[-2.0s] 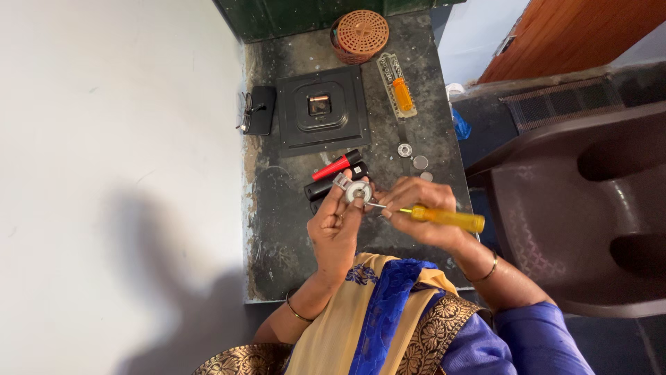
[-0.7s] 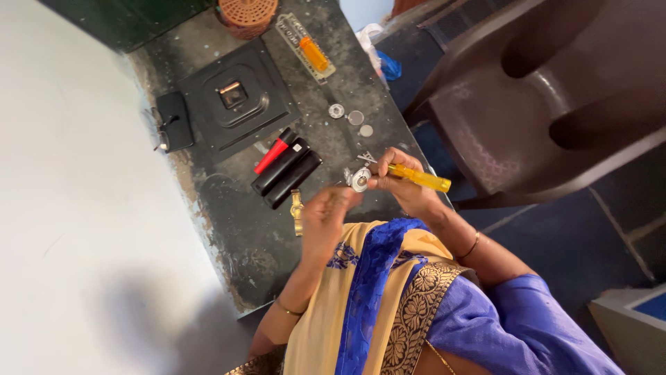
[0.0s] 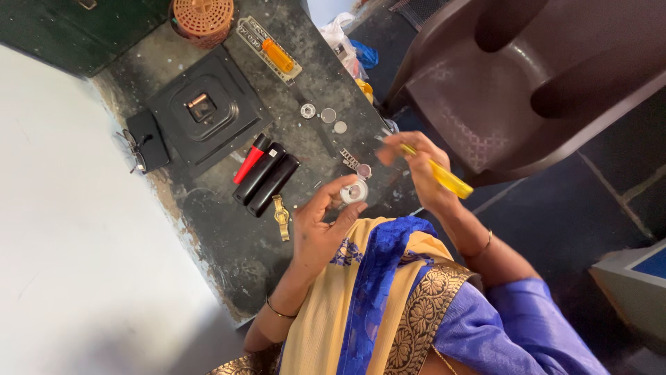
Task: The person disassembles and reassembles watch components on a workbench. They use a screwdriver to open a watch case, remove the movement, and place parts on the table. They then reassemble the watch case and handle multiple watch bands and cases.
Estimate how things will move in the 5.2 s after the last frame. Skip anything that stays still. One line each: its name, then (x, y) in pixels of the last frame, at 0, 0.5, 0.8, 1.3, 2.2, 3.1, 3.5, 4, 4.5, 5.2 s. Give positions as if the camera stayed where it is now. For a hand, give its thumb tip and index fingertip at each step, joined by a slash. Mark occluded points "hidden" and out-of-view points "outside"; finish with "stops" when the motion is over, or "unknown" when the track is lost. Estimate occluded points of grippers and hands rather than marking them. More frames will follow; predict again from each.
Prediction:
yellow-handled screwdriver: (432, 170) (414, 224) (409, 224) (411, 218) (410, 189) (407, 197) (409, 196) (408, 194) (406, 193) (411, 171)
silver metal-band watch with open back: (354, 191) (348, 186) (353, 189) (354, 188) (351, 182) (349, 182) (349, 183) (348, 182) (341, 182) (342, 189)
left hand: (362, 205)/(352, 179) (345, 194)/(342, 171) (352, 197)/(346, 173) (355, 201)/(348, 175) (353, 194)/(343, 170) (351, 194)/(340, 170) (351, 194)/(340, 170) (351, 195)/(341, 171) (342, 192)/(332, 167) (344, 198)/(333, 164)
right hand: (419, 159)/(389, 143) (380, 209)/(391, 203) (373, 208)/(382, 206) (372, 203)/(382, 202) (379, 186)/(381, 184) (373, 189)/(379, 187) (375, 190)/(380, 188) (375, 189)/(380, 186) (377, 189)/(380, 181) (386, 170)/(383, 160)

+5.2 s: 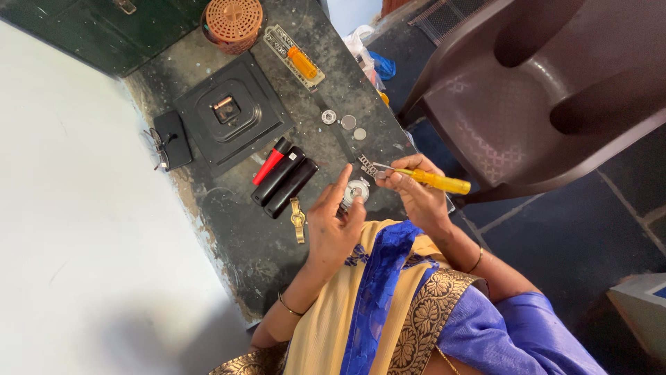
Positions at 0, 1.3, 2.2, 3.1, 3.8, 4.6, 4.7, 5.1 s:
yellow-handled screwdriver: (425, 178) (421, 164) (419, 168) (425, 182) (428, 190) (425, 221) stops
left hand: (357, 201)/(349, 167) (365, 210)/(370, 175) (353, 198)/(365, 180) (353, 199)/(365, 178) (349, 200)/(361, 178) (354, 207)/(364, 183) stops
right hand: (399, 176)/(397, 167) (387, 184)/(384, 184) (382, 186)/(380, 184) (379, 192)/(379, 185) (392, 198)/(396, 190) (382, 215)/(391, 208) stops

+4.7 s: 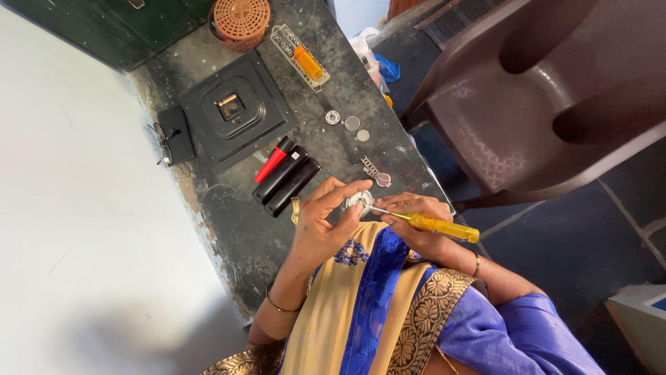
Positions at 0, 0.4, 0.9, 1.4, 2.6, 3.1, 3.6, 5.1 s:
yellow-handled screwdriver: (427, 223) (429, 220) (430, 218) (431, 219) (426, 187) (423, 207) (412, 171) (441, 156)
silver metal-band watch with open back: (360, 202) (361, 203) (362, 203) (363, 202) (358, 203) (355, 203) (360, 205) (299, 201)
left hand: (357, 208)/(367, 183) (359, 208)/(367, 184) (360, 209)/(369, 185) (361, 208)/(370, 183) (357, 208)/(366, 184) (355, 207)/(363, 184) (360, 210)/(370, 188) (303, 207)/(289, 192)
right hand: (384, 216)/(394, 210) (386, 212)/(394, 209) (386, 211)/(394, 207) (388, 209)/(392, 205) (383, 201)/(382, 196) (377, 209)/(382, 201) (383, 203)/(377, 194) (418, 160)/(419, 160)

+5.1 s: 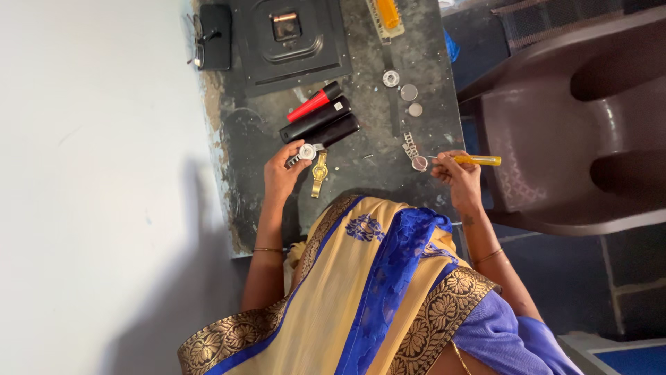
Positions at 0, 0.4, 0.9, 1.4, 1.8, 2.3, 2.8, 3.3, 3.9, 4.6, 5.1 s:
yellow-handled screwdriver: (467, 159) (448, 159) (446, 159) (445, 157) (448, 160) (449, 168) (445, 170) (459, 161) (445, 105) (402, 75) (395, 86)
silver metal-band watch with open back: (307, 152) (291, 175) (279, 185) (258, 200) (272, 190) (261, 151) (275, 170) (284, 162) (284, 148) stops
black-strap watch with open back: (390, 78) (390, 78) (390, 78) (390, 78) (390, 78) (390, 78) (390, 78) (390, 78) (390, 78) (392, 60) (387, 68)
left hand: (309, 161)/(300, 140) (298, 184)/(287, 167) (289, 191)/(279, 179) (273, 204)/(259, 200) (274, 191)/(273, 190) (267, 161)/(259, 152) (286, 182)/(276, 179) (293, 198)/(279, 194) (297, 198)/(288, 190) (303, 192)/(299, 185) (303, 191)/(300, 184)
right hand: (444, 155)/(443, 156) (422, 158)/(423, 159) (421, 159)/(421, 159) (420, 157)/(420, 157) (423, 160)/(424, 159) (426, 168)/(427, 168) (423, 172)/(423, 170) (437, 158)/(436, 155) (428, 98)/(433, 91) (387, 87)/(400, 68) (383, 96)/(392, 81)

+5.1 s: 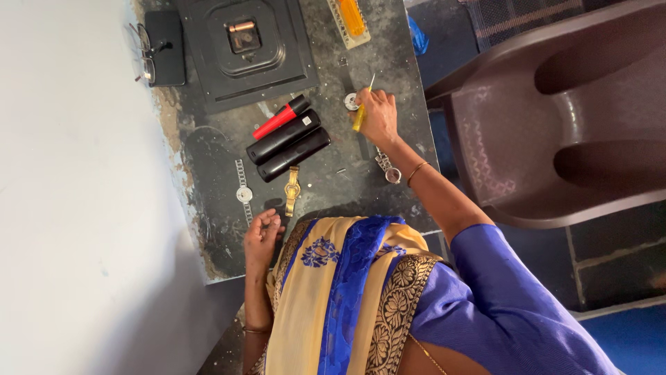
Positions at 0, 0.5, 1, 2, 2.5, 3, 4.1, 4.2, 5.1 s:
yellow-handled screwdriver: (363, 106) (363, 147) (431, 160) (418, 180) (361, 209) (388, 167) (360, 155) stops
silver watch with pink dial: (392, 175) (392, 175) (392, 175) (395, 167) (339, 206) (293, 204) (291, 186) (296, 182) (338, 200)
black-strap watch with open back: (353, 101) (351, 138) (344, 139) stops
left hand: (276, 220)/(273, 211) (277, 223)/(273, 214) (279, 227)/(277, 217) (297, 229)/(295, 220) (339, 210)/(342, 195) (299, 199)/(292, 206) (294, 199)/(296, 188) (297, 195)/(298, 181) (332, 219)/(328, 209)
right hand: (352, 117)/(360, 102) (352, 150)/(358, 136) (418, 145)/(419, 149) (393, 173)/(411, 169) (343, 205)/(352, 200) (385, 165)/(386, 156) (374, 145)/(368, 128) (360, 156)/(356, 142) (358, 209)/(330, 185)

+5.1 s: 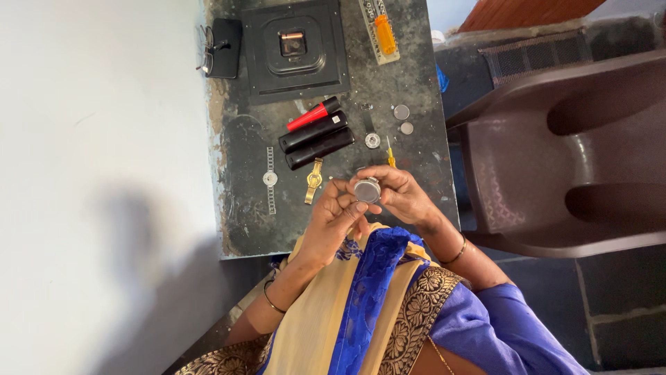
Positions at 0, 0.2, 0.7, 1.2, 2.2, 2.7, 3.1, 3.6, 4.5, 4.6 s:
silver watch with pink dial: (366, 191) (365, 187) (371, 175) (372, 180) (369, 181) (368, 180) (369, 182) (367, 184) (373, 181) (374, 181)
left hand: (361, 202)/(358, 194) (361, 196)/(360, 189) (376, 194)/(368, 178) (375, 199)/(371, 182) (372, 202)/(354, 194) (374, 206)/(358, 180) (373, 204)/(360, 178) (369, 200)/(359, 183) (369, 192)/(355, 171) (369, 193)/(356, 171)
right hand: (385, 196)/(362, 174) (380, 197)/(361, 171) (380, 186)/(359, 159) (374, 196)/(358, 166) (374, 195)/(354, 171) (375, 193)/(357, 168) (373, 195)/(357, 169) (368, 202)/(357, 171) (374, 196)/(366, 171) (375, 194)/(368, 171)

